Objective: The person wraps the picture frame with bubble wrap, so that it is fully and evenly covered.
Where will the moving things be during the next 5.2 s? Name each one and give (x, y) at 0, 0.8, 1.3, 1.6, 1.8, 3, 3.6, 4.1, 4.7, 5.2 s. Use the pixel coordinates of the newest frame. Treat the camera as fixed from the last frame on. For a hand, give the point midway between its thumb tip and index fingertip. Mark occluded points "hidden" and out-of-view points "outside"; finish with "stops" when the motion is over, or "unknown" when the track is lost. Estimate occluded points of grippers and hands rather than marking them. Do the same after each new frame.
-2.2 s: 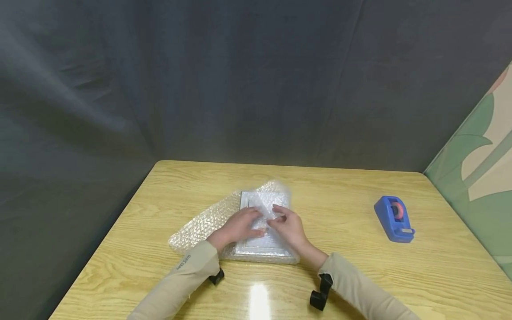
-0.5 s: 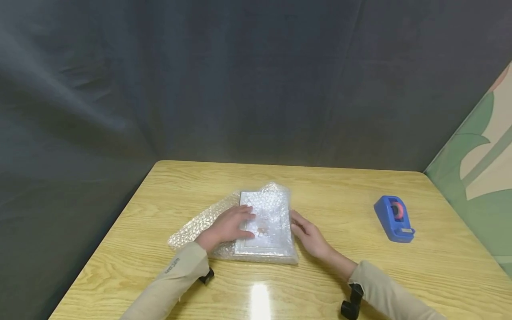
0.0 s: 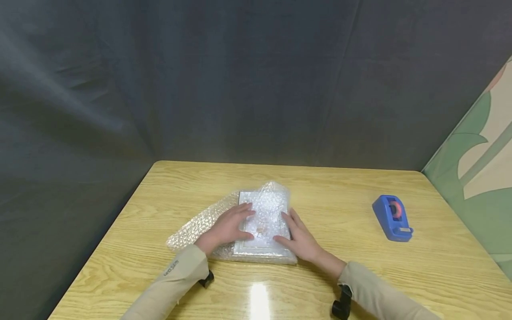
left hand: (260, 225) (263, 225) (255, 219) (223, 213) (200, 216) (224, 221) (266, 229) (266, 236) (238, 212) (239, 216)
right hand: (285, 224) (275, 216) stops

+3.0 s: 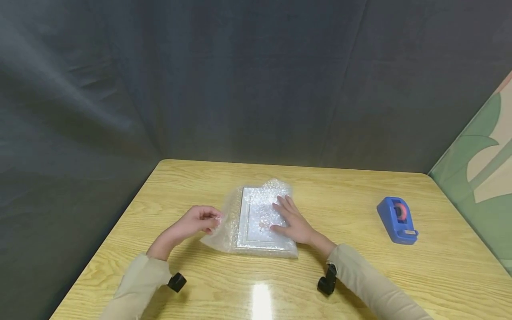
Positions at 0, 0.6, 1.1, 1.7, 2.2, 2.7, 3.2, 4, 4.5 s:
left hand: (227, 220) (269, 228) (269, 235) (241, 211) (243, 215) (251, 214) (256, 217) (259, 218) (263, 218)

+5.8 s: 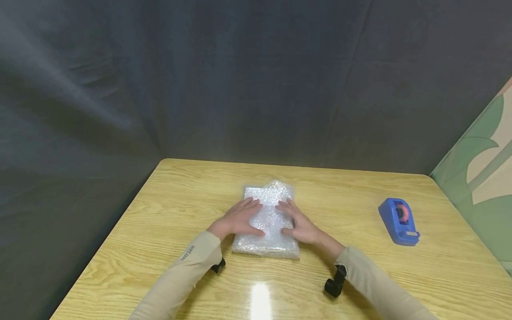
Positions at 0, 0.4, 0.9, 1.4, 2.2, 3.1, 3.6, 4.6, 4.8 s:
right hand: (284, 219) (285, 230) (293, 236) (282, 220) (283, 221) (280, 222) (287, 212) (422, 228) (421, 232)

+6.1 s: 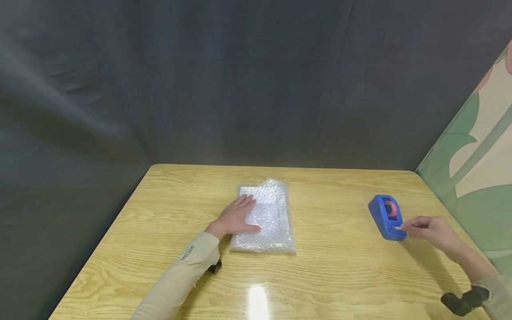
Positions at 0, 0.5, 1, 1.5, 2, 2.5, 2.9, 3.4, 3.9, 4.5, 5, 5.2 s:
piece of clear tape: hidden (407, 239) (403, 249) (405, 254) (400, 242) (399, 234) (399, 234) (400, 238) (386, 221) (321, 206) (272, 201) (265, 204)
right hand: (409, 229) (418, 246) (411, 257) (416, 260) (409, 239) (409, 236) (408, 237) (409, 238) (393, 221) (326, 205) (278, 199) (271, 202)

